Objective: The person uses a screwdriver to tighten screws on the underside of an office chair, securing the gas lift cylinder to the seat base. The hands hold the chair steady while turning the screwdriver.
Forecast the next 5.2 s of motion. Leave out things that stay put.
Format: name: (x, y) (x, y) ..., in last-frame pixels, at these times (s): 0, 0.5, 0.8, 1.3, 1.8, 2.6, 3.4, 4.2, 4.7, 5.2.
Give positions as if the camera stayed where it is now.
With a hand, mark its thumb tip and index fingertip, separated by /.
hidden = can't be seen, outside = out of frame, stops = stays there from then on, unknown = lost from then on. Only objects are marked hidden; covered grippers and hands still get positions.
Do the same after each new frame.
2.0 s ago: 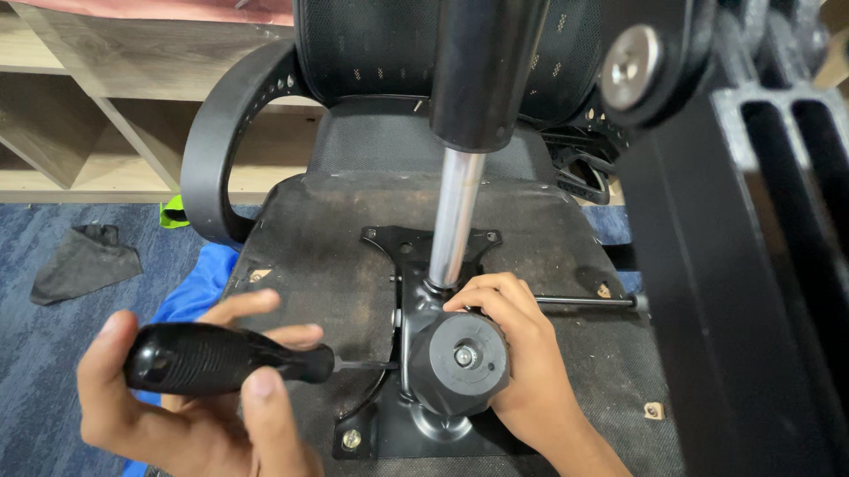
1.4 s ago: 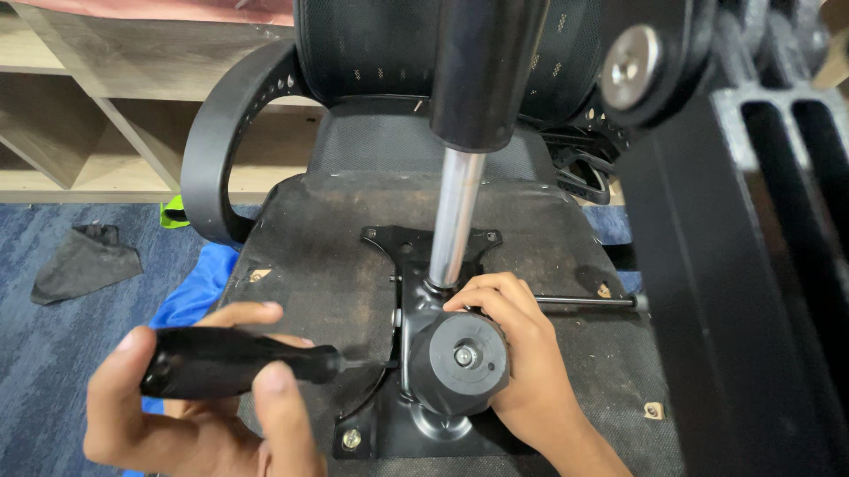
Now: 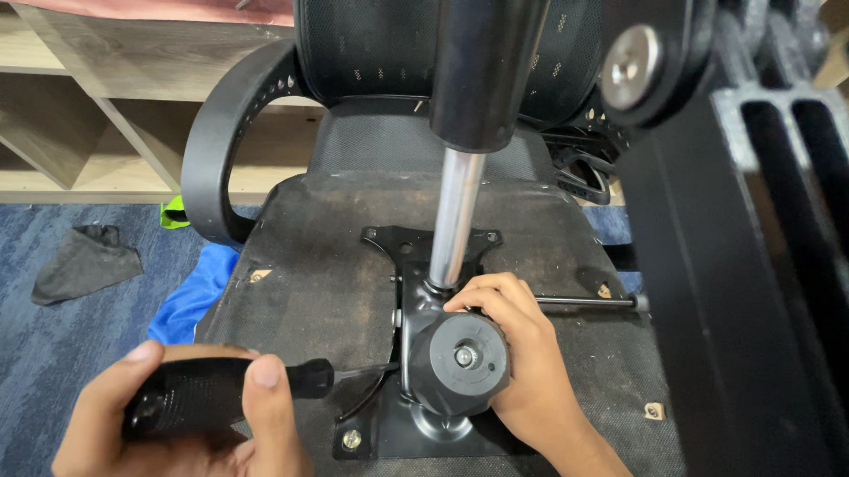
black-handled screwdriver: (236, 391) (246, 365) (259, 375) (233, 387) (246, 351) (250, 367) (251, 358) (224, 371) (219, 361) (259, 356)
left hand: (262, 361)/(155, 350) (264, 353)/(143, 325) (255, 372)/(132, 325) (244, 358)/(148, 359) (266, 347)/(126, 325) (234, 347)/(113, 335) (232, 363)/(120, 337) (246, 330)/(76, 318) (234, 326)/(116, 317) (224, 336)/(138, 321)

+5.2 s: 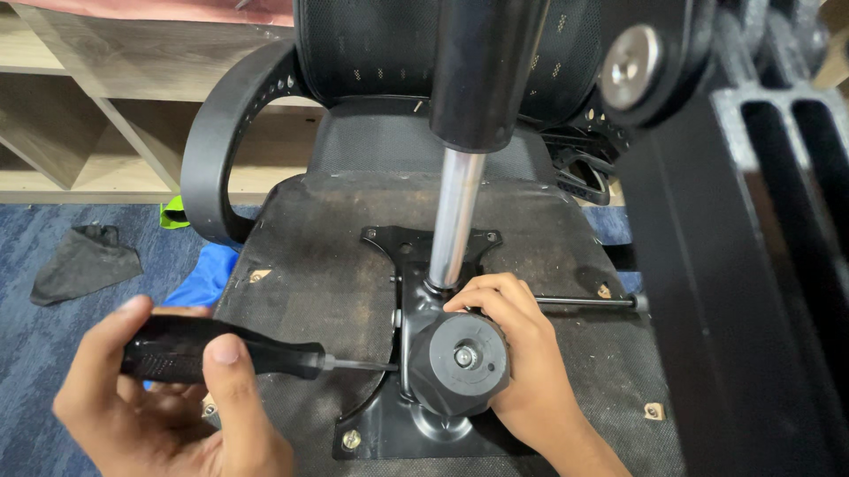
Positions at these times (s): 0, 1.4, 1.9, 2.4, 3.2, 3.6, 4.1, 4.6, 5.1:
black-handled screwdriver: (259, 355) (249, 363) (253, 366) (246, 363) (252, 360) (248, 368) (244, 368) (248, 370) (252, 379)
left hand: (224, 336)/(138, 320) (198, 351)/(104, 301) (211, 366)/(122, 324) (214, 349)/(132, 327) (211, 339)/(110, 314) (185, 363)/(114, 327) (185, 374)/(139, 345) (185, 368)/(130, 328) (177, 383)/(126, 339)

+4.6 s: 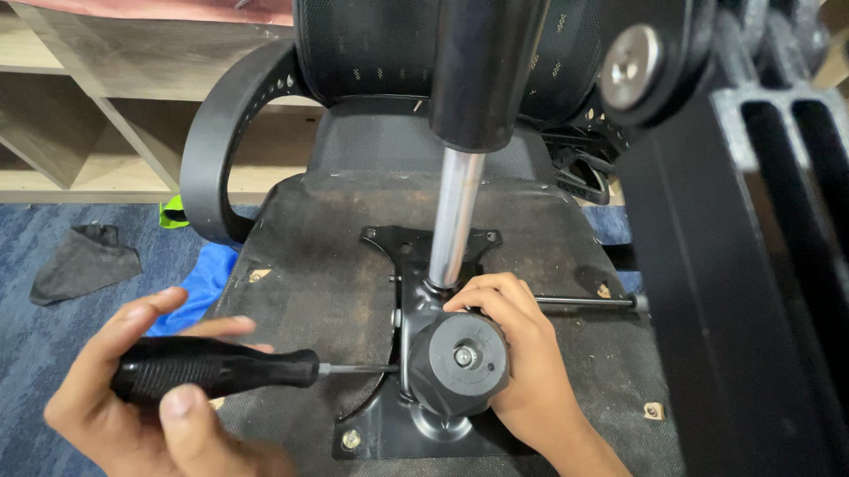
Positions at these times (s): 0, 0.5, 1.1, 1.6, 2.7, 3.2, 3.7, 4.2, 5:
black-handled screwdriver: (247, 370) (251, 379) (247, 367) (245, 367) (243, 358) (247, 346) (213, 379) (373, 314) (375, 314)
left hand: (184, 368)/(128, 328) (175, 383)/(125, 338) (199, 364)/(95, 344) (187, 365)/(113, 332) (221, 365)/(127, 332) (196, 352)/(103, 289) (183, 345)/(117, 330) (421, 387)/(415, 362) (481, 430)/(511, 403)
right hand: (450, 362)/(450, 312) (451, 362)/(450, 310) (449, 365)/(450, 312) (450, 363)/(451, 312) (449, 363)/(449, 312) (450, 366)/(449, 312) (453, 361)/(451, 312) (531, 303)/(497, 276) (470, 396)/(490, 343)

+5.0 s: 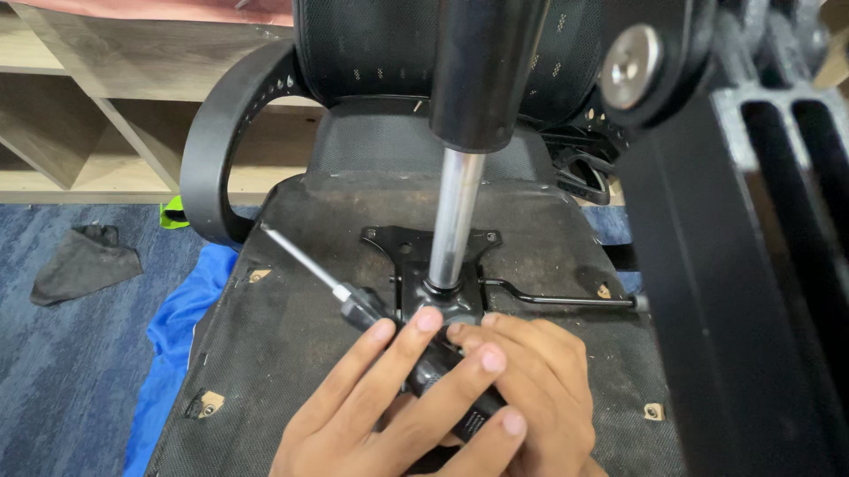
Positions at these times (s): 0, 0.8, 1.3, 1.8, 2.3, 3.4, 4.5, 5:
black-handled screwdriver: (371, 314) (550, 300) (538, 318) (534, 305) (534, 306) (533, 313) (537, 311) (520, 309)
left hand: (477, 430)/(507, 403) (500, 429)/(398, 269) (481, 413)/(409, 268) (460, 414)/(400, 265) (456, 412)/(404, 271) (461, 410)/(405, 267) (457, 415)/(406, 267) (464, 406)/(400, 264)
right hand: (466, 396)/(486, 343) (667, 366)/(614, 369) (591, 357)/(596, 311) (590, 343)/(631, 278) (581, 339)/(609, 296) (559, 329)/(569, 295) (582, 344)/(589, 275) (563, 351)/(622, 285)

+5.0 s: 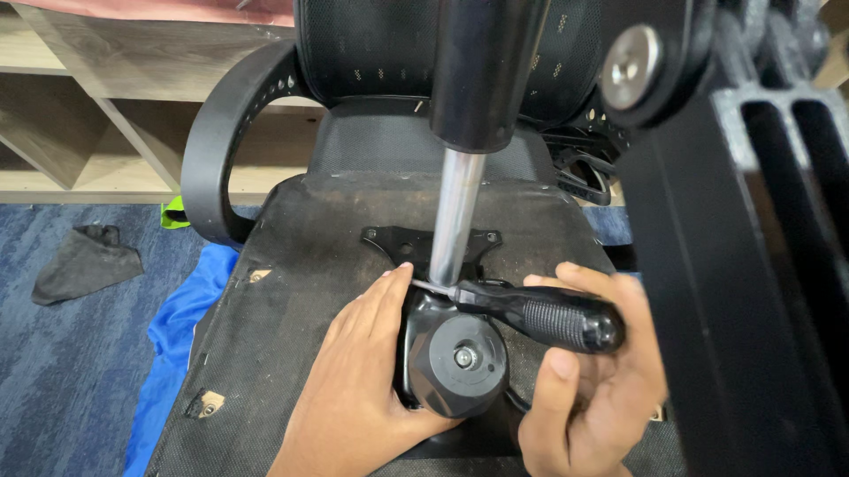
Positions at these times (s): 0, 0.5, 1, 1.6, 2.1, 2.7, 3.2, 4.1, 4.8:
black-handled screwdriver: (520, 307) (513, 308) (513, 314) (517, 314) (511, 307) (511, 296) (518, 292) (504, 294) (473, 226)
right hand: (563, 350)/(622, 283) (539, 343)/(625, 286) (532, 345)/(609, 288) (532, 343)/(600, 321) (539, 341)/(614, 279) (552, 330)/(629, 274) (552, 321)/(631, 271) (545, 329)/(588, 278) (490, 239)/(530, 158)

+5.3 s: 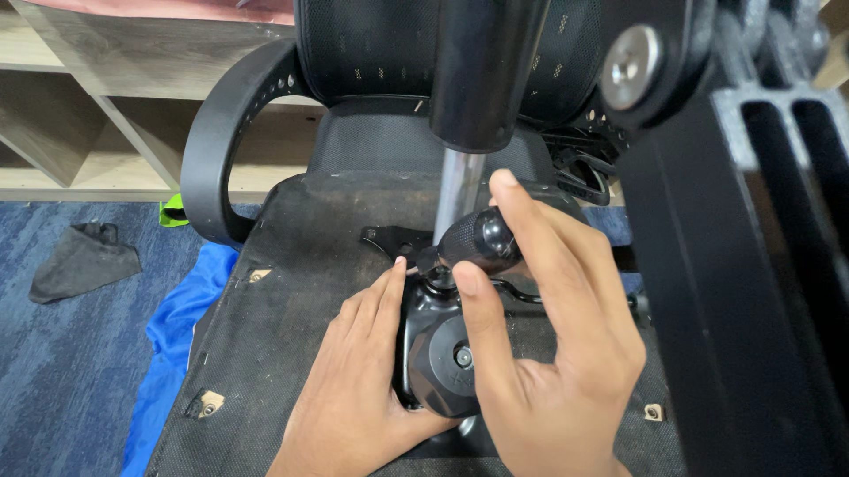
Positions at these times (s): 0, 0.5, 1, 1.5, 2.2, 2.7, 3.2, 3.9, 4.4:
black-handled screwdriver: (459, 245) (466, 253) (436, 269) (426, 270) (413, 287) (330, 306) (215, 290) (268, 285) (245, 311)
left hand: (465, 402)/(391, 256) (481, 424)/(391, 259) (475, 439)/(383, 259) (439, 408)/(388, 255) (401, 341)/(386, 263) (356, 309)/(333, 281) (245, 291)/(75, 291) (244, 299)/(164, 263) (202, 290)/(122, 281)
right hand: (466, 265)/(510, 184) (465, 265)/(509, 188) (462, 298)/(461, 233) (452, 299)/(445, 236) (432, 325)/(424, 277) (402, 386)/(413, 285) (474, 342)/(436, 279) (394, 376)/(434, 310) (484, 269)/(449, 280)

